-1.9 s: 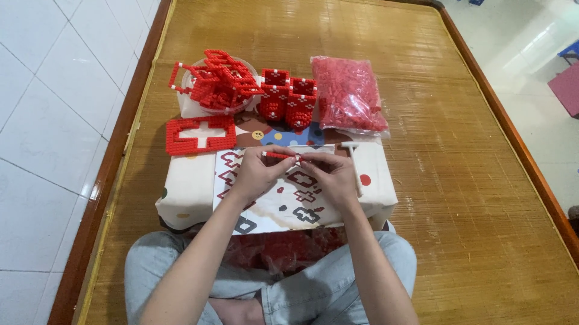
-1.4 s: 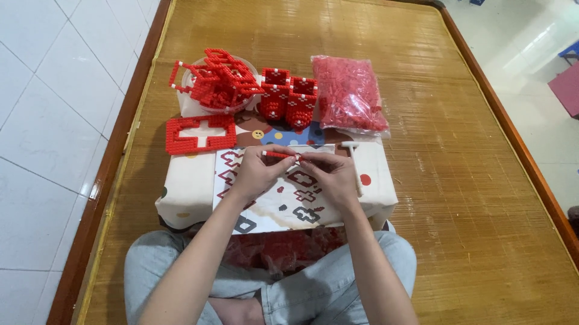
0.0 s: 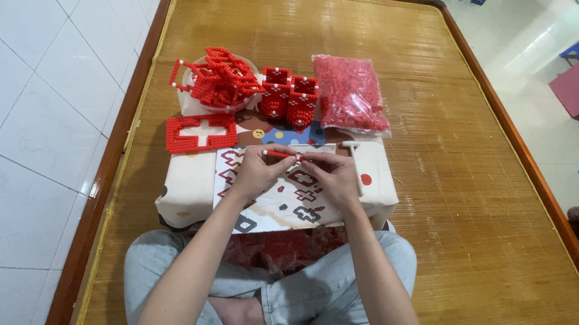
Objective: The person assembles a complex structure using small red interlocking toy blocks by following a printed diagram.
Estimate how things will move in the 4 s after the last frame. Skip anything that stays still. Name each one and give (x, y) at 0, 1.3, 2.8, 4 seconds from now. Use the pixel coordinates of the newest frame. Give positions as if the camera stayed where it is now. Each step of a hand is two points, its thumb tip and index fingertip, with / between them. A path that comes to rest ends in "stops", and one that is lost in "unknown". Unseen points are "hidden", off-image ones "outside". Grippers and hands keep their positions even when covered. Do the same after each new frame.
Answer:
red and white block strip: (281, 154) (284, 155) (291, 169) (290, 171)
small white mallet: (356, 164) (356, 164) (354, 163) (322, 180)
left hand: (295, 163)/(296, 154) (294, 164)/(296, 148) (301, 173)/(303, 163) (299, 175)/(301, 170)
right hand: (304, 165)/(303, 155) (302, 162)/(300, 154) (346, 166)/(360, 159) (328, 191)/(326, 177)

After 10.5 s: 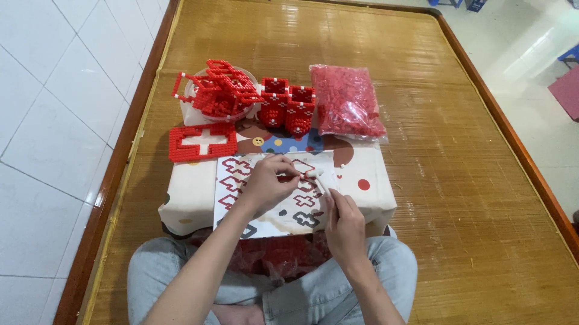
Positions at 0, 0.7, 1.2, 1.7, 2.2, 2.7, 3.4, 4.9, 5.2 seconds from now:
right hand: (330, 197)/(328, 190) (320, 207)/(319, 182) (325, 203)/(325, 181) (326, 203)/(327, 180) (327, 200)/(327, 177) (328, 201)/(327, 178) (324, 205)/(322, 182) (325, 206)/(322, 183) (326, 201)/(324, 179)

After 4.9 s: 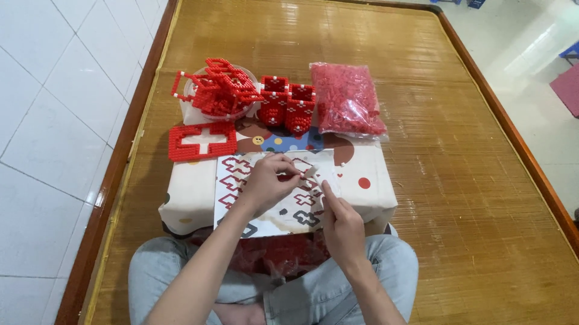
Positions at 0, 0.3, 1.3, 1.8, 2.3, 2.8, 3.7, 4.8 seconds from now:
red and white block strip: (289, 177) (290, 177) (289, 177) (287, 172) (289, 156) (281, 148) (279, 164) (273, 160)
small white mallet: (320, 186) (320, 186) (318, 186) (362, 175) (357, 174) stops
small red block piece: hidden hidden hidden (310, 170) (310, 170) (301, 171) (301, 165) (297, 164)
left hand: (300, 180)/(301, 179) (301, 178)/(301, 173) (302, 177)/(302, 172) (300, 177)/(302, 171) (293, 160)/(298, 151) (281, 154)/(288, 149) (297, 171)/(295, 164) (293, 165)/(290, 161)
right hand: (325, 206)/(322, 182) (326, 200)/(324, 178) (325, 200)/(323, 179) (364, 181)/(365, 170) (329, 171)/(329, 158) (300, 173)/(298, 168) (299, 171)/(299, 160) (297, 173)/(298, 160)

